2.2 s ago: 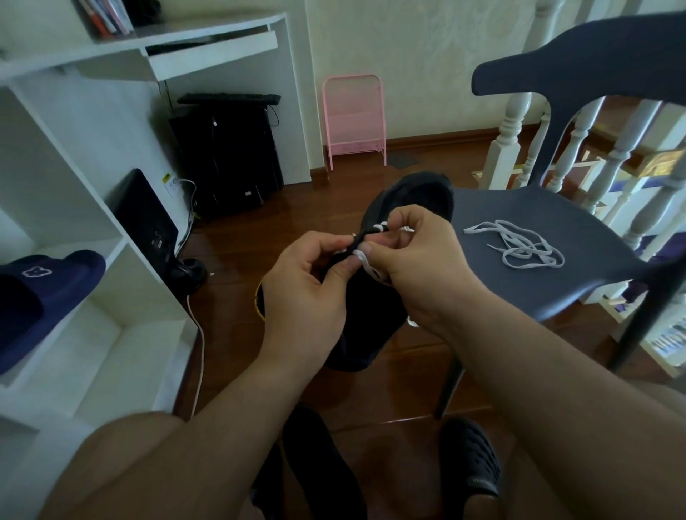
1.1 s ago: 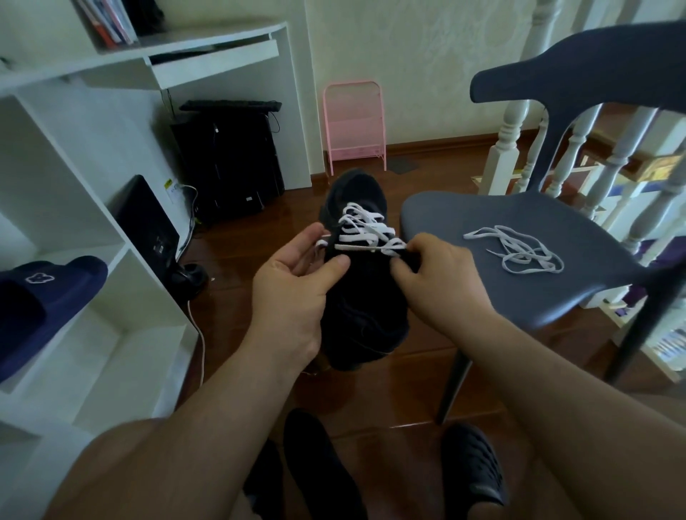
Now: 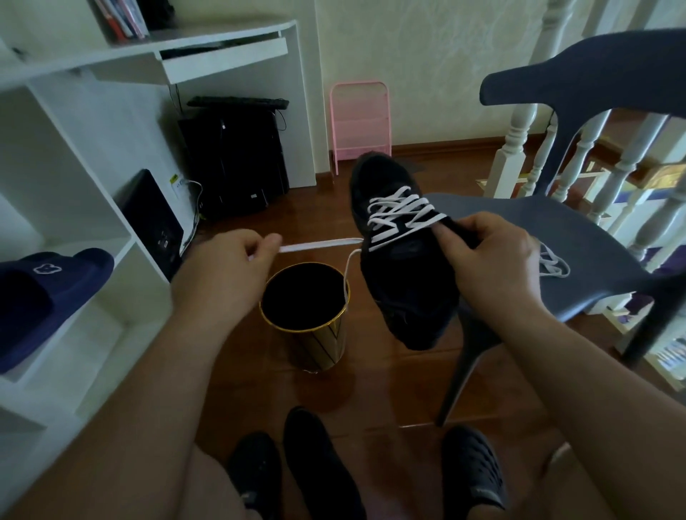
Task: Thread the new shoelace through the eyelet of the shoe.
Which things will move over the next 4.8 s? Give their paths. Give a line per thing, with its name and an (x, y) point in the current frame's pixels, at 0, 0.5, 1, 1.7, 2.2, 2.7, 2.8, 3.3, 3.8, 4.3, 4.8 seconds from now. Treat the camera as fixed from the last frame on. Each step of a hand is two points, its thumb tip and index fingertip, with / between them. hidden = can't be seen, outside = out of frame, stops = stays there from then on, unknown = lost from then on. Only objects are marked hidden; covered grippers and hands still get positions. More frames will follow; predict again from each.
black sneaker: (402, 252) (410, 293) (350, 321) (356, 329) (360, 337) (371, 291) (371, 280) (361, 246) (351, 252) (381, 269) (362, 308)
white shoelace: (394, 218) (388, 250) (381, 277) (356, 267) (355, 280) (365, 241) (367, 232) (358, 222) (361, 227) (386, 235) (364, 273)
left hand: (276, 229)/(270, 261) (231, 246)/(263, 222) (369, 273)/(384, 267) (373, 280)/(363, 250) (377, 297)/(355, 259) (356, 291)/(312, 278) (348, 283)/(313, 291) (321, 248)/(324, 253) (303, 251)/(305, 239) (343, 269)/(342, 248) (308, 276)/(320, 272)
right hand: (438, 220)/(446, 229) (431, 246)/(453, 267) (386, 289)/(373, 286) (383, 292)/(377, 284) (377, 301)/(368, 280) (412, 264)/(407, 251) (410, 261)/(410, 246) (411, 252)/(402, 252) (439, 226)/(429, 228) (408, 259)/(410, 267) (389, 292)/(394, 297)

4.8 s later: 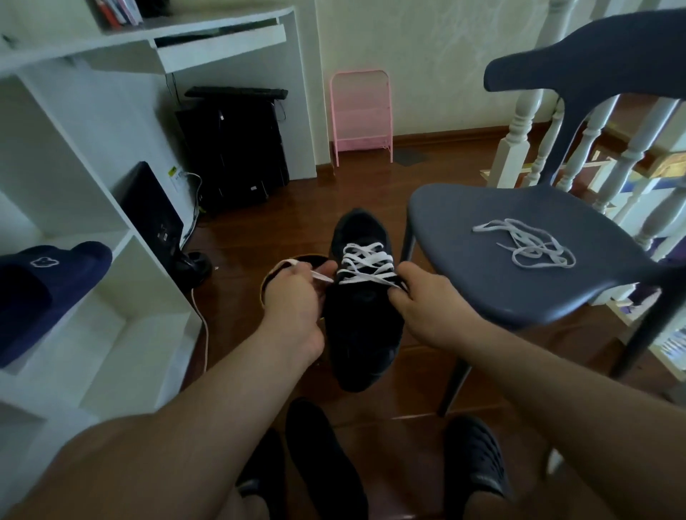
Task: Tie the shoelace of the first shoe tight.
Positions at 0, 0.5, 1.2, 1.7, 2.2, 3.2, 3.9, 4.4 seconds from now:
black sneaker: (362, 300) (381, 407) (377, 411) (377, 411) (375, 404) (371, 387) stops
white shoelace: (364, 265) (377, 380) (378, 398) (380, 399) (380, 401) (378, 406) stops
left hand: (307, 268)/(320, 264) (345, 376)/(352, 375) (358, 384)/(361, 376) (367, 392)/(375, 389) (363, 385)/(366, 388) (366, 387)/(365, 390) (363, 400)/(367, 396) (365, 398)/(368, 398)
right hand: (390, 284)/(396, 289) (397, 391)/(401, 392) (402, 387)/(394, 383) (395, 391)/(387, 391) (398, 391)/(392, 390) (397, 397)/(390, 397) (391, 406)/(384, 401) (395, 409)/(385, 402)

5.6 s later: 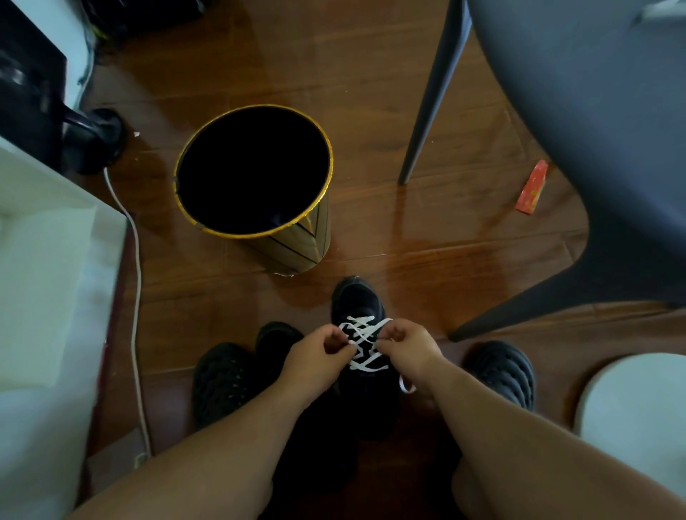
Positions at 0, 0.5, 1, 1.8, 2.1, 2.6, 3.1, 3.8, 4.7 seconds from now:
white shoelace: (364, 343) (365, 337) (365, 328) stops
left hand: (355, 343)/(348, 343) (354, 337)/(349, 336) (337, 325)/(335, 333) (344, 328)/(346, 334) (341, 324)/(340, 329) (347, 344)/(351, 335) (358, 334)/(356, 334) (345, 332)/(342, 334) (318, 322)/(316, 331)
right hand: (376, 343)/(379, 346) (380, 345)/(377, 342) (391, 321)/(395, 325) (384, 328)/(383, 335) (393, 327)/(389, 333) (389, 349)/(384, 337) (384, 336)/(382, 336) (390, 337)/(387, 343) (403, 329)/(402, 337)

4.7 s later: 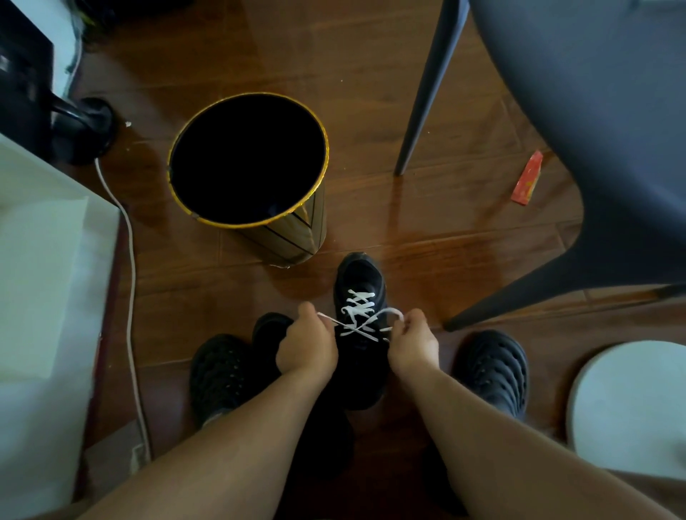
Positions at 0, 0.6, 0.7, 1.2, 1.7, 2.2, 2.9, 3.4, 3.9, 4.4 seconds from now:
left hand: (314, 312)/(312, 321) (333, 314)/(332, 319) (333, 314)/(332, 320) (315, 316)/(314, 323) (318, 324)/(301, 341) (250, 330)/(232, 347) (369, 262)/(374, 279) (370, 238)/(372, 239) (354, 318)/(371, 328) (329, 285)/(336, 306)
right hand: (399, 319)/(398, 326) (377, 332)/(380, 337) (377, 330)/(378, 336) (400, 322)/(398, 327) (400, 339)/(400, 346) (454, 349)/(463, 351) (387, 260)/(385, 241) (352, 294)/(356, 323) (377, 317)/(368, 323) (366, 300)/(363, 304)

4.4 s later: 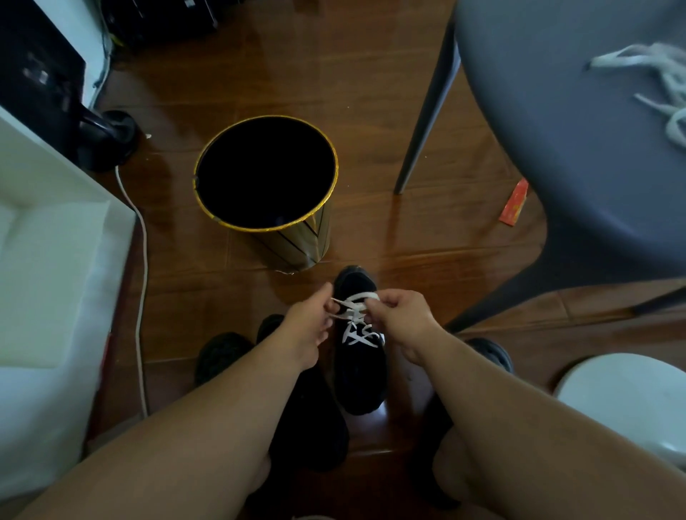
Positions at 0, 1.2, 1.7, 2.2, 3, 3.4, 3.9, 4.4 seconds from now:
left hand: (332, 288)/(339, 307) (365, 311)/(365, 313) (344, 311)/(351, 318) (334, 264)/(346, 268) (362, 323)/(362, 322) (361, 318)/(356, 327) (358, 319)/(360, 326) (326, 324)/(325, 336)
right hand: (366, 303)/(363, 307) (377, 321)/(369, 320) (386, 318)/(371, 325) (361, 334)/(362, 331) (367, 322)/(360, 315) (369, 323)/(362, 325) (365, 328)/(357, 319) (397, 330)/(386, 329)

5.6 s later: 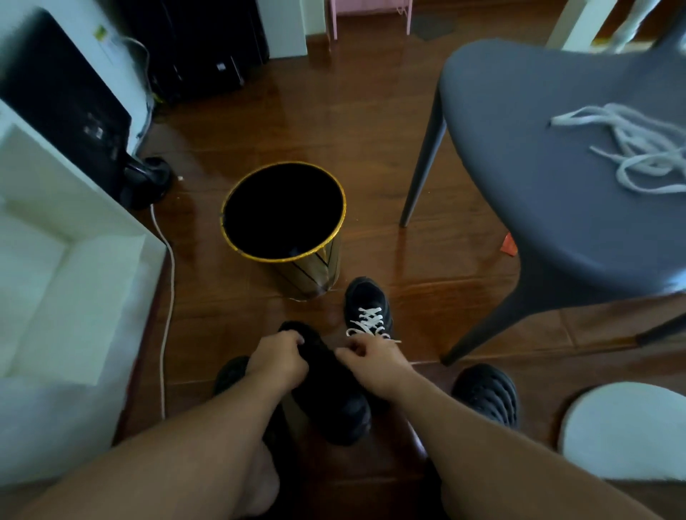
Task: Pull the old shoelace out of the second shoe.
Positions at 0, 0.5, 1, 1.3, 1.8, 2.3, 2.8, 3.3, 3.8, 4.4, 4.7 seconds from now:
black sneaker: (325, 384) (365, 438) hidden hidden hidden hidden hidden hidden hidden hidden hidden
left hand: (295, 361)/(302, 337) (324, 264)/(325, 254) outside outside outside outside outside outside (245, 41)/outside unknown
right hand: (339, 350)/(342, 351) (392, 256)/(411, 286) outside/(517, 14) outside outside outside outside outside outside outside outside

